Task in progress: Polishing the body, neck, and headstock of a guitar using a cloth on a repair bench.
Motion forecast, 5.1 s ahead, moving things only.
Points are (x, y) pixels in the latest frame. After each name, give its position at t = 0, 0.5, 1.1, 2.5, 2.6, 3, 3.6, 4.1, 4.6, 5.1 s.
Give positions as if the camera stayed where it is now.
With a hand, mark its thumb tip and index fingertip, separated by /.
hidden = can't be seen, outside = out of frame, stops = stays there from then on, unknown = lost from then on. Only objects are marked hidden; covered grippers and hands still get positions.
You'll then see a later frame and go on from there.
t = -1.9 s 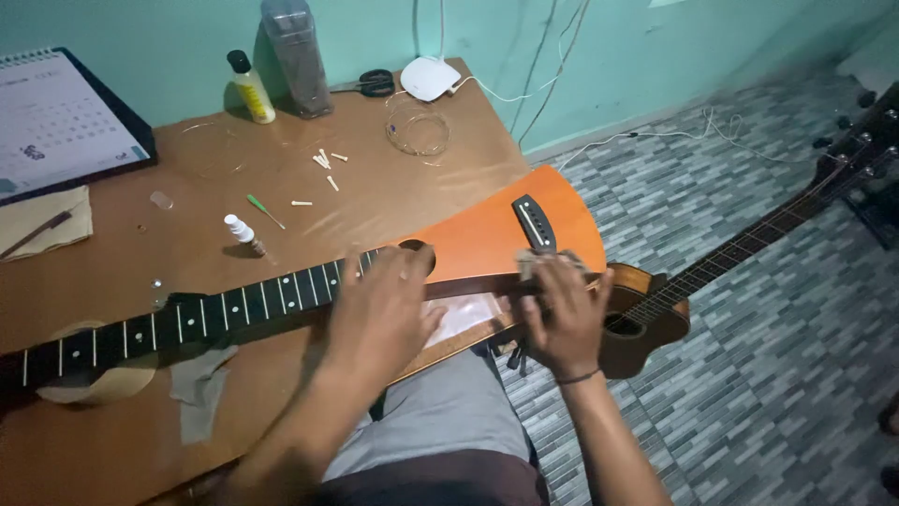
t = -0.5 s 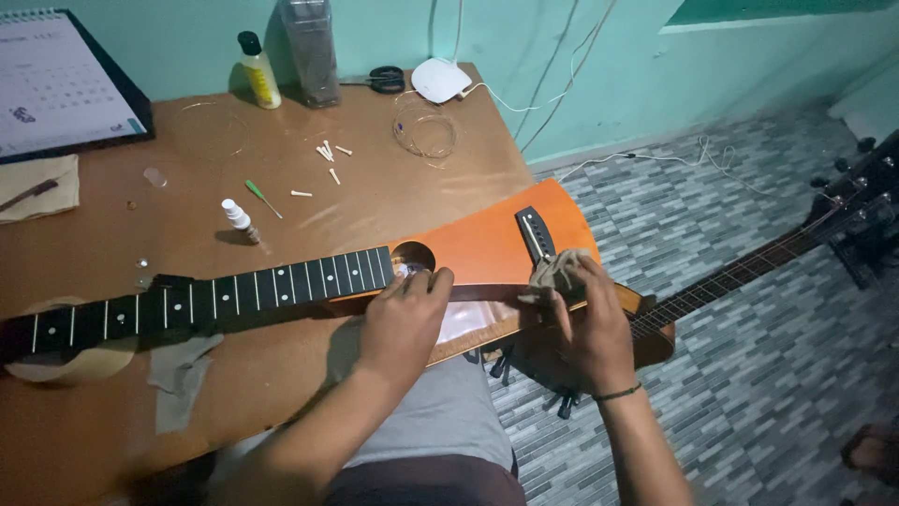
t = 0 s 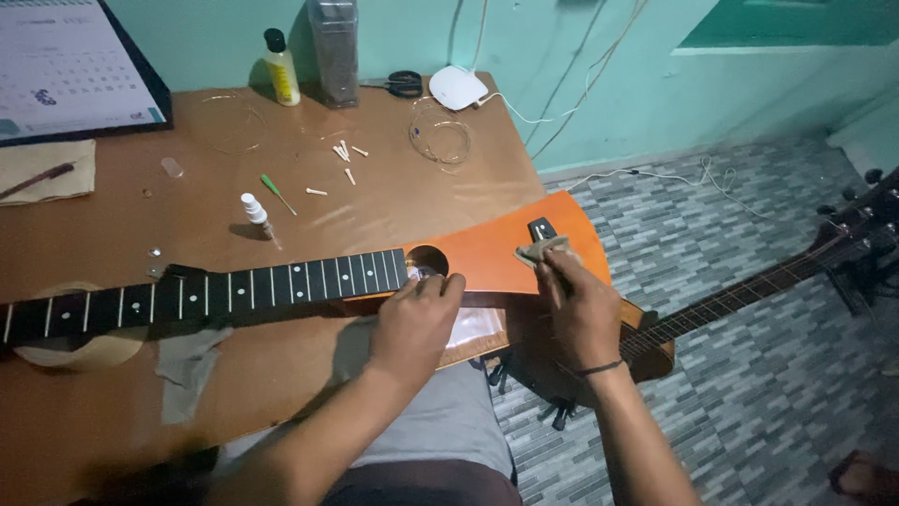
small grey-beige polishing cloth: (541, 252) (529, 231) (527, 222) (548, 216) (574, 243) (514, 268) (566, 287) (561, 224) (579, 253) (538, 213)
right hand: (543, 269)/(547, 256) (534, 235)/(539, 232) (511, 245)/(523, 214) (523, 259)/(553, 217) (535, 296)/(567, 247) (466, 330)/(501, 275) (512, 330)/(558, 286) (537, 243)/(559, 212) (535, 304)/(564, 255) (532, 221)/(524, 210)

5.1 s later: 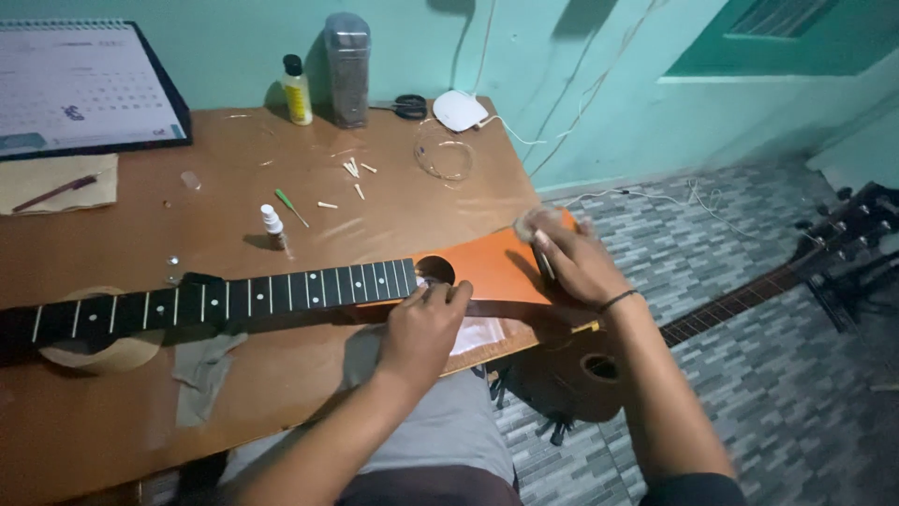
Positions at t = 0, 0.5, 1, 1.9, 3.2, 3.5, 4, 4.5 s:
small grey-beige polishing cloth: (537, 224) (552, 222) (560, 237) (528, 265) (543, 309) (574, 300) (567, 255) (566, 290)
right hand: (531, 231)/(523, 222) (572, 251)/(553, 233) (546, 265)/(541, 234) (510, 320)/(523, 277) (533, 344)/(530, 317) (581, 306)/(579, 292) (529, 278)/(541, 242) (540, 328)/(555, 284)

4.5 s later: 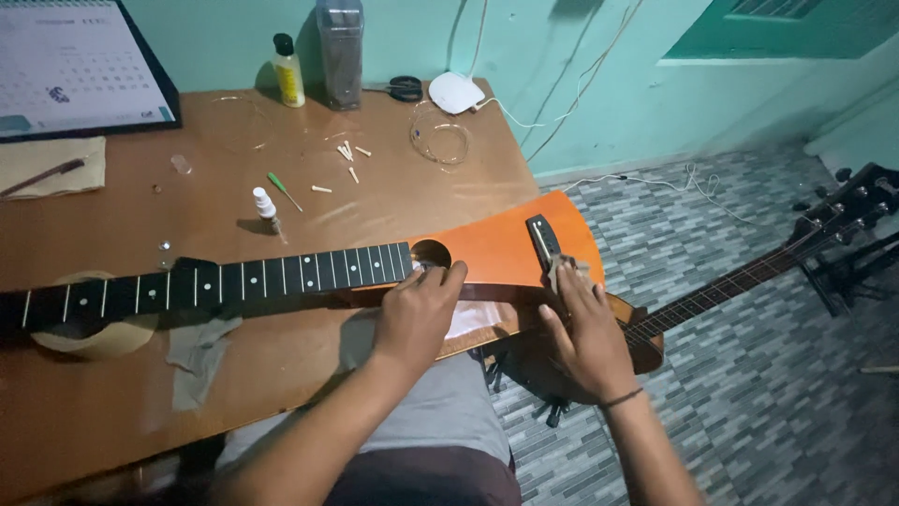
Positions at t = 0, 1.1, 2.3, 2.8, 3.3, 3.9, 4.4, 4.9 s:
small grey-beige polishing cloth: (565, 271) (575, 234) (425, 257) (427, 269) (407, 312) (387, 343) (368, 303) (351, 270)
left hand: (439, 280)/(457, 276) (441, 281)/(455, 277) (332, 279)/(309, 241) (310, 306)/(291, 253) (413, 306)/(420, 324) (392, 353)/(390, 347) (333, 308)/(345, 300) (308, 272)/(290, 230)
right hand: (538, 309)/(553, 266) (564, 249)/(567, 225) (392, 312)/(409, 257) (436, 298)/(422, 281) (438, 327)/(443, 301) (411, 352)/(420, 346) (417, 296)/(405, 261) (377, 258)/(362, 232)

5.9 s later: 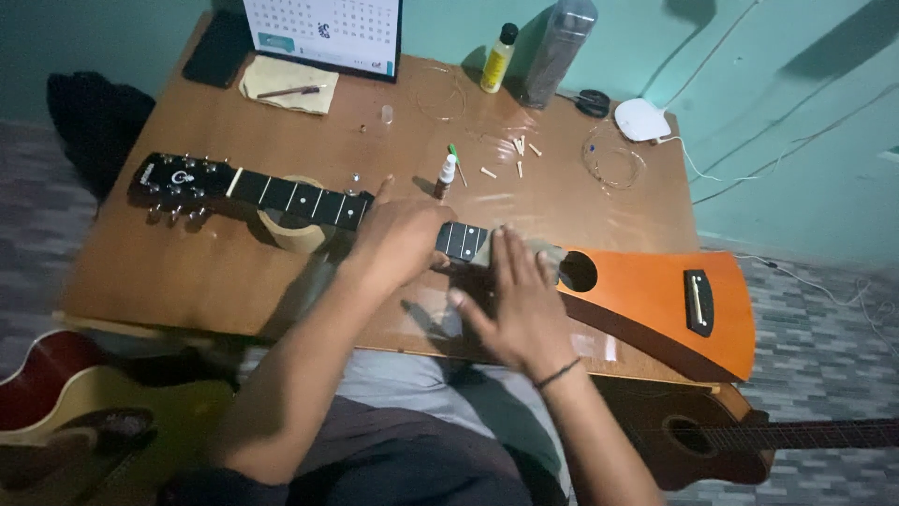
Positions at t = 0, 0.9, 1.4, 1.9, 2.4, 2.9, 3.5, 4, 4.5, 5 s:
small grey-beige polishing cloth: (514, 253) (505, 247) (467, 235) (453, 229) (454, 241) (450, 236) (457, 240) (457, 237) (439, 238) (404, 230)
left hand: (457, 263)/(445, 216) (444, 259)/(449, 220) (441, 261)/(447, 217) (475, 256)/(486, 223) (503, 276)/(481, 219) (518, 308)/(488, 228) (517, 287)/(473, 214) (519, 299)/(482, 217) (503, 295)/(460, 211) (462, 316)/(442, 224)
right hand: (449, 299)/(495, 236) (434, 297)/(477, 235) (434, 299)/(462, 212) (526, 277)/(526, 210) (533, 230)/(526, 216) (548, 229)/(540, 206) (554, 227)/(546, 204) (541, 224)/(538, 208) (538, 225)/(534, 211) (534, 230)/(531, 215)

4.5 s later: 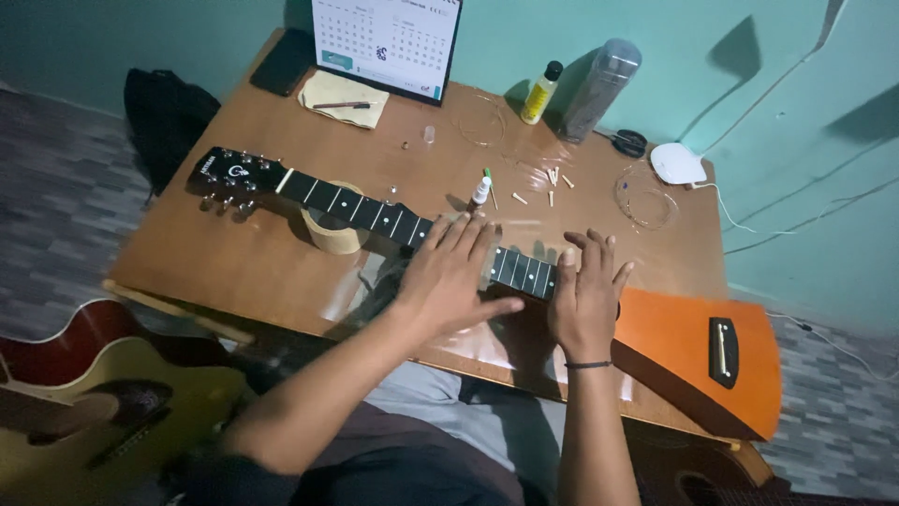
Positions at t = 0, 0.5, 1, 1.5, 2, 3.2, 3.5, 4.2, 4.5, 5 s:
small grey-beige polishing cloth: (469, 250) (438, 238) (441, 240) (418, 232) (441, 240) (405, 231) (401, 223) (360, 213) (358, 204) (343, 195)
left hand: (527, 313)/(493, 227) (484, 328)/(474, 237) (508, 303)/(472, 223) (501, 304)/(474, 226) (526, 316)/(492, 232) (460, 332)/(446, 238) (455, 294)/(436, 213) (420, 297)/(396, 216) (420, 258)/(395, 187) (401, 253)/(377, 180)
right hand: (568, 248)/(565, 235) (564, 252)/(561, 239) (560, 250)/(558, 239) (555, 254)/(555, 245) (556, 250)/(555, 243) (551, 254)/(551, 246) stops

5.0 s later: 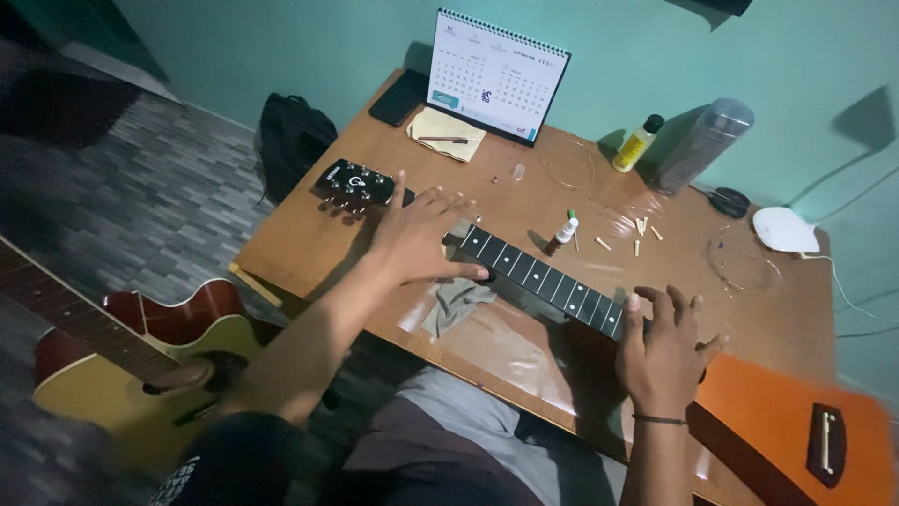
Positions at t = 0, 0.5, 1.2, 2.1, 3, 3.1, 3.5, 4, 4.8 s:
small grey-beige polishing cloth: (442, 214) (420, 205) (393, 199) (398, 200) (458, 223) (468, 238) (467, 235) (432, 225) (408, 231)
left hand: (487, 274)/(474, 205) (461, 265)/(442, 186) (416, 262)/(394, 195) (436, 237)/(411, 176) (515, 280)/(496, 218) (540, 307)/(511, 230) (515, 280)/(487, 215) (446, 248)/(449, 237) (402, 221)/(405, 212)
right hand: (634, 297)/(636, 293) (636, 301)/(635, 296) (631, 299)/(632, 296) (636, 297)/(635, 294) (641, 300)/(635, 298) (641, 299)/(635, 297) (637, 300)/(631, 298) (565, 268)/(578, 255) (420, 215)/(421, 213)

